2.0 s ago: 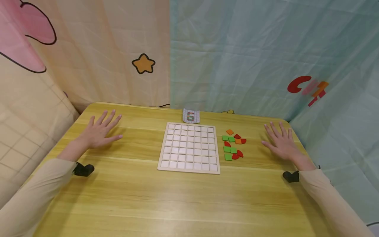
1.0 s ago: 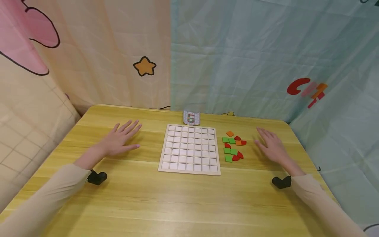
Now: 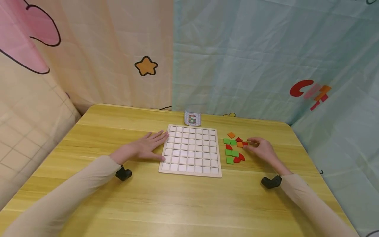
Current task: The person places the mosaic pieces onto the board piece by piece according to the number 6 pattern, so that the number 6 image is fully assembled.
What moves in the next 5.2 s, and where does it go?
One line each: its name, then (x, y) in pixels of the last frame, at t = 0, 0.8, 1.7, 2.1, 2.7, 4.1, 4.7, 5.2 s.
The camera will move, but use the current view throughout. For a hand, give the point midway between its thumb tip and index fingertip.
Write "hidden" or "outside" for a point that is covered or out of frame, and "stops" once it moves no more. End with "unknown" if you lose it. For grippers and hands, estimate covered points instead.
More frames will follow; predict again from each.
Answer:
red quarter-circle tile: (245, 144) (245, 143) (246, 143) (246, 143) (241, 139) (209, 136) (201, 135) (198, 135)
right hand: (245, 144) (244, 144) (245, 145) (245, 145) (240, 142) (207, 138) (199, 137) (196, 137)

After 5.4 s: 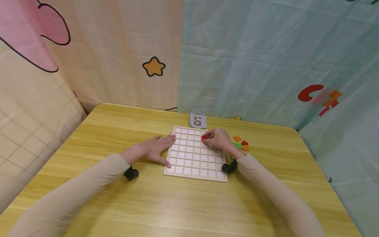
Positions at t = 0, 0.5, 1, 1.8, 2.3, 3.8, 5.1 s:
right hand: (202, 140) (202, 140) (210, 139) (231, 138) (237, 138) (238, 140) (230, 138)

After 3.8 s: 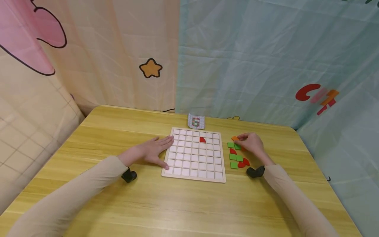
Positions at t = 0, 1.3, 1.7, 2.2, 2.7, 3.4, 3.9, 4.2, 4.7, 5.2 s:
orange square tile: (235, 139) (229, 137) (224, 136) (215, 137) (206, 137) (197, 138) stops
right hand: (236, 141) (228, 138) (223, 138) (214, 138) (205, 139) (196, 140) stops

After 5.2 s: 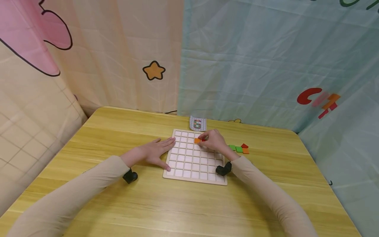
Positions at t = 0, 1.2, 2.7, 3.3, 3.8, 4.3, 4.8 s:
right hand: (197, 142) (217, 142) (244, 145) (246, 146) (247, 146) (248, 147) (250, 148)

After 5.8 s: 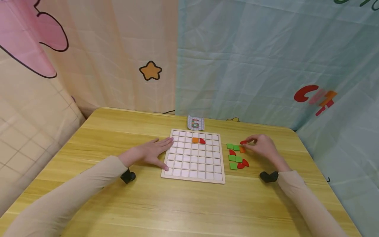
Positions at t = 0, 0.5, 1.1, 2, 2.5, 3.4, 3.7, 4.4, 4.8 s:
red quarter-circle tile: (243, 142) (231, 143) (217, 140) (200, 138) (191, 138) (188, 139) stops
right hand: (243, 145) (232, 145) (217, 142) (199, 140) (191, 140) (188, 141) (188, 141) (193, 140) (202, 140)

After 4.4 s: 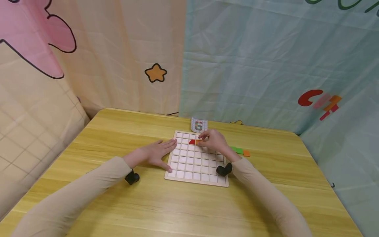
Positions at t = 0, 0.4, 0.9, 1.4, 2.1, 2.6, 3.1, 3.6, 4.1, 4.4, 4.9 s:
green square tile: (233, 149) (233, 149) (233, 149) (233, 149) (232, 148) (231, 147) (231, 147) (229, 144) (221, 145) (215, 145) (204, 146)
right hand: (196, 142) (206, 143) (219, 143) (232, 147) (233, 148) (232, 148) (231, 148) (230, 146) (222, 147) (215, 148) (204, 148)

